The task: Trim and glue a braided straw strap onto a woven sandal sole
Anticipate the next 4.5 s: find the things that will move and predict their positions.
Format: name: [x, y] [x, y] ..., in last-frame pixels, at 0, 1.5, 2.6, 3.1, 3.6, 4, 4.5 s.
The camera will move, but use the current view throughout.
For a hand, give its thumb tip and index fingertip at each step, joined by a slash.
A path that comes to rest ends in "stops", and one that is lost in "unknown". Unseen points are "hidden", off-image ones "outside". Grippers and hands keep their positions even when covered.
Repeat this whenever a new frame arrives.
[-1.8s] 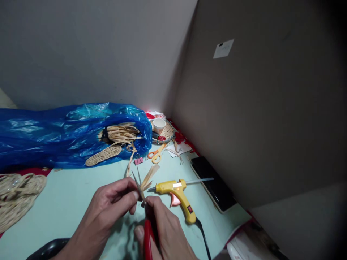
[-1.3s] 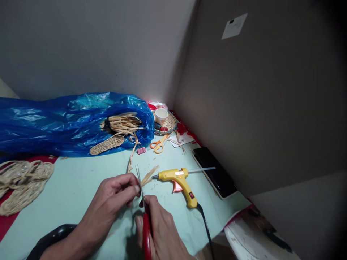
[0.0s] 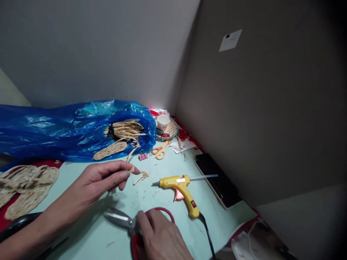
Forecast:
red-handled scissors: [138, 225] [139, 217] [139, 217] hidden hidden hidden hidden
woven straw sandal sole: [110, 150] [110, 150] [117, 148] [117, 147] [129, 156] [127, 155] [127, 144]
braided straw strap: [130, 157] [123, 174] [129, 176] [129, 176] [166, 156] [173, 174] [171, 171]
left hand: [134, 172]/[137, 173] [122, 178]/[121, 191] [116, 148]/[115, 141] [121, 144]/[120, 143] [132, 149]/[132, 148] [124, 152]/[125, 136] [119, 136]/[112, 134]
right hand: [148, 236]/[138, 221] outside unknown

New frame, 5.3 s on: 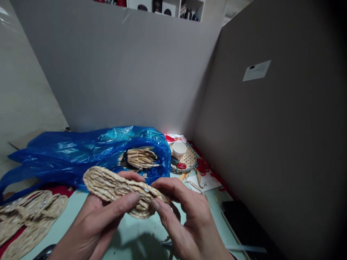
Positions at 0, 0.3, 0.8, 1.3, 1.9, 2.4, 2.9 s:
woven straw sandal sole: [122, 191] [122, 191] [119, 193] [118, 197] [115, 199] [101, 184] [89, 171]
braided straw strap: [175, 213] [174, 214] [171, 216] [163, 251] [165, 253] [156, 230] [149, 213]
left hand: [131, 187]/[130, 175] [135, 189]/[132, 179] [140, 189]/[135, 188] [143, 195]/[141, 201] [138, 201]/[135, 203] unknown
right hand: [154, 202]/[148, 195] [153, 205]/[147, 196] [148, 209]/[147, 206] [155, 205]/[149, 211] [151, 208]/[155, 203] [164, 198]/[166, 201] [139, 213]/[147, 209]

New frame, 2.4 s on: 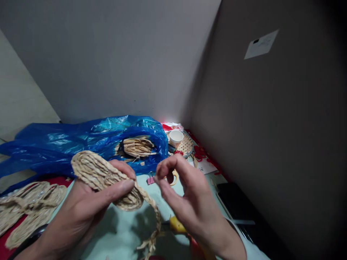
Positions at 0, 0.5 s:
woven straw sandal sole: [92, 172] [77, 159]
braided straw strap: [151, 212] [144, 198]
right hand: [159, 182]/[161, 185] [133, 198]/[142, 193]

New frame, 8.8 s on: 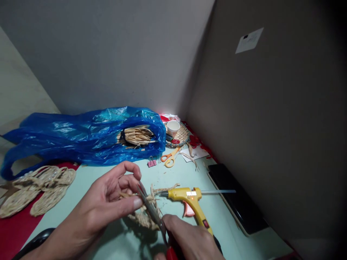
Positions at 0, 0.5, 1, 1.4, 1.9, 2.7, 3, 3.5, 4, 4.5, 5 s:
red-handled scissors: hidden hidden outside [186, 209] [176, 180] [173, 184] [172, 187] [169, 192] [169, 192] [170, 188] [171, 187]
braided straw strap: [147, 198] [157, 239] [167, 242] [160, 214] [154, 180] [142, 177] [141, 180] [133, 188] [129, 186] [131, 187] [132, 181]
left hand: [149, 193]/[140, 177] [147, 251]/[141, 222] [163, 254]/[154, 234] [161, 202]/[158, 214] [150, 174]/[156, 172] [144, 163]/[146, 172] [142, 166]/[141, 175] [146, 170]/[141, 179] [146, 167]/[138, 179] [142, 167]/[137, 178] [142, 161]/[135, 173]

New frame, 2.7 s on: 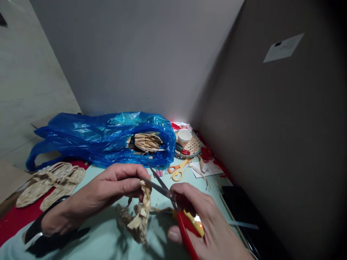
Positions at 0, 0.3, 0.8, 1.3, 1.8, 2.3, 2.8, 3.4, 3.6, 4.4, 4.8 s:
red-handled scissors: [179, 208] [178, 211] [174, 218] [174, 218] [175, 212] [177, 210] [176, 205] [175, 208] [177, 206] [189, 201] [193, 198]
woven straw sandal sole: [130, 224] [130, 224] [130, 224] [130, 224] [130, 224] [130, 224] [130, 224] [130, 224] [130, 224] [133, 240] [123, 243]
braided straw strap: [145, 196] [143, 201] [134, 209] [129, 205] [132, 206] [134, 199] [148, 202] [151, 206] [155, 203] [155, 200] [153, 192]
left hand: [149, 181]/[150, 190] [146, 183]/[144, 193] [150, 189]/[144, 197] [150, 184]/[141, 197] [147, 183]/[140, 195] [147, 176]/[138, 188] [152, 183]/[150, 194] [156, 192]/[152, 203] [156, 198]/[159, 203] [166, 186]/[159, 193] [160, 184]/[152, 194]
right hand: [170, 229]/[171, 206] [170, 235]/[170, 216] [178, 222]/[167, 211] [181, 220]/[169, 207] [181, 213]/[172, 201] [185, 206]/[175, 200] [140, 235]/[162, 188] [154, 218]/[159, 199] [161, 207]/[161, 197] [153, 210]/[172, 185] [166, 198]/[176, 184]

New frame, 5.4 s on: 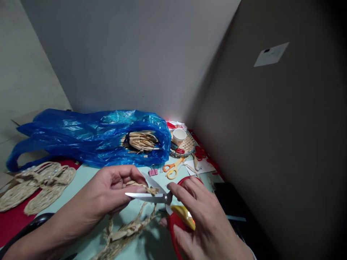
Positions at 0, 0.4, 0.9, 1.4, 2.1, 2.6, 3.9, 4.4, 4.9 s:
red-handled scissors: [172, 204] [177, 211] [178, 220] [180, 224] [182, 230] [192, 219] [180, 210] [180, 215] [181, 218]
woven straw sandal sole: [117, 242] [115, 249] outside outside outside outside [120, 222] [114, 228] [113, 234]
braided straw strap: [145, 189] [146, 197] [148, 209] [152, 210] [154, 241] [155, 214] [134, 188] [135, 194] [135, 197]
left hand: [152, 193]/[145, 189] [155, 197]/[156, 205] [152, 204]/[148, 215] [154, 205]/[149, 215] [156, 210]/[149, 219] [163, 215]/[160, 213] [142, 180]/[136, 171] [142, 193]/[136, 171] [138, 198]/[138, 174]
right hand: [173, 210]/[165, 197] [183, 218]/[172, 197] [186, 219]/[177, 203] [188, 221]/[179, 204] [191, 224]/[182, 213] [166, 229]/[176, 202] [187, 217]/[178, 195] [188, 213]/[182, 191] [189, 217]/[182, 194]

